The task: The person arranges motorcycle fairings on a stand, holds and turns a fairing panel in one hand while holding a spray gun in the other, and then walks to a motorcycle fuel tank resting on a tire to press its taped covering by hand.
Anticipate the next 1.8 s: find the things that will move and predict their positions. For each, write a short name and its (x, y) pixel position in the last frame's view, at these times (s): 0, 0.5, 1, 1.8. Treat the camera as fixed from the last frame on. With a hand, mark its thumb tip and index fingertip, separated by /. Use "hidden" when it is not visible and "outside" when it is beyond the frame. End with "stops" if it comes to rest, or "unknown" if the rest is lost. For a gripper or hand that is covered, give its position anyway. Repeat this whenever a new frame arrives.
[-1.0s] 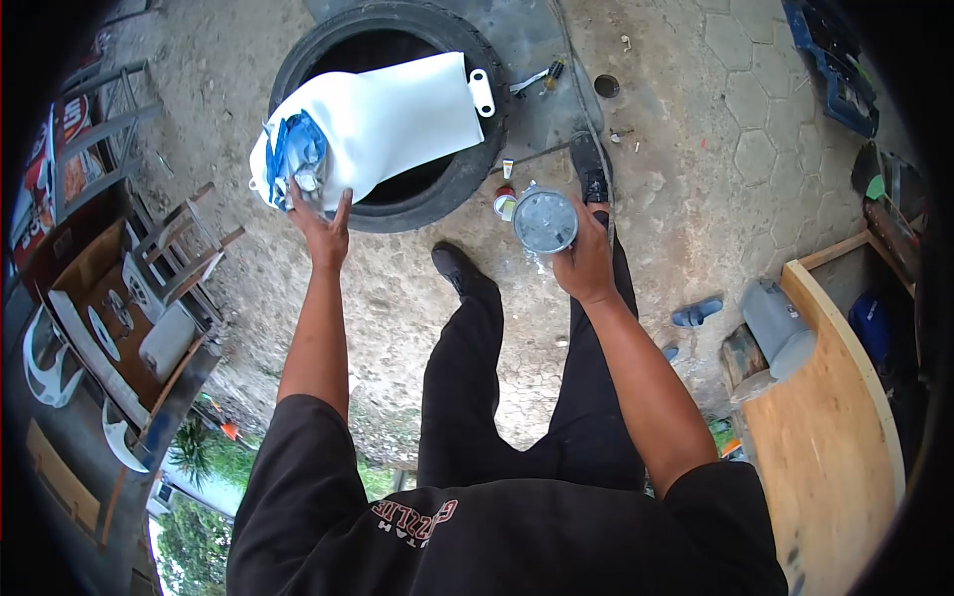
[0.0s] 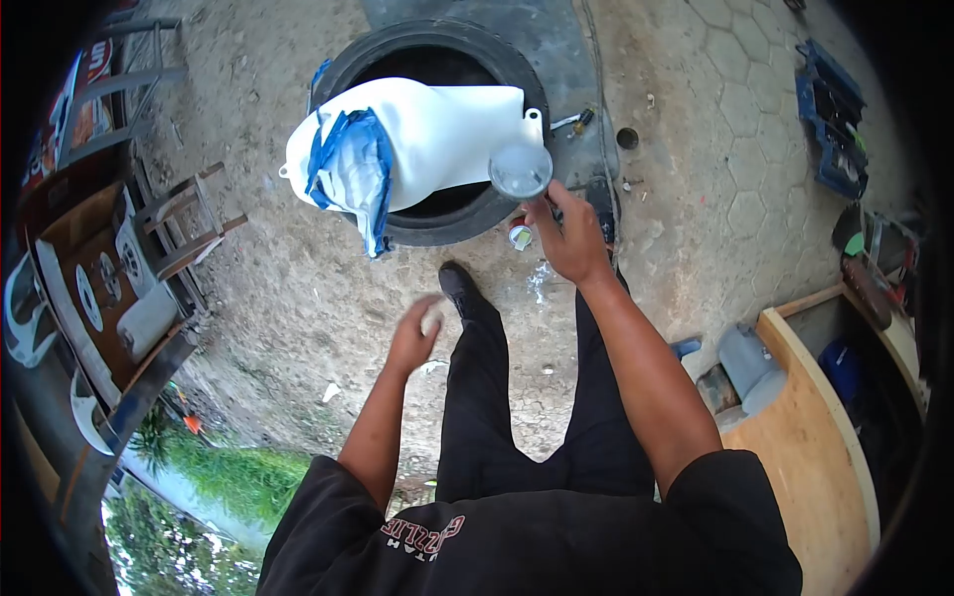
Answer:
spray gun with paint cup: (525, 183) (442, 131) (431, 130) (442, 131)
left hand: (441, 318)/(441, 296) (437, 389)/(438, 384) (436, 391)/(441, 385) (397, 348)/(385, 330)
right hand: (530, 196)/(536, 205) (441, 157)/(470, 178) (431, 152)/(467, 172) (442, 154)/(471, 175)

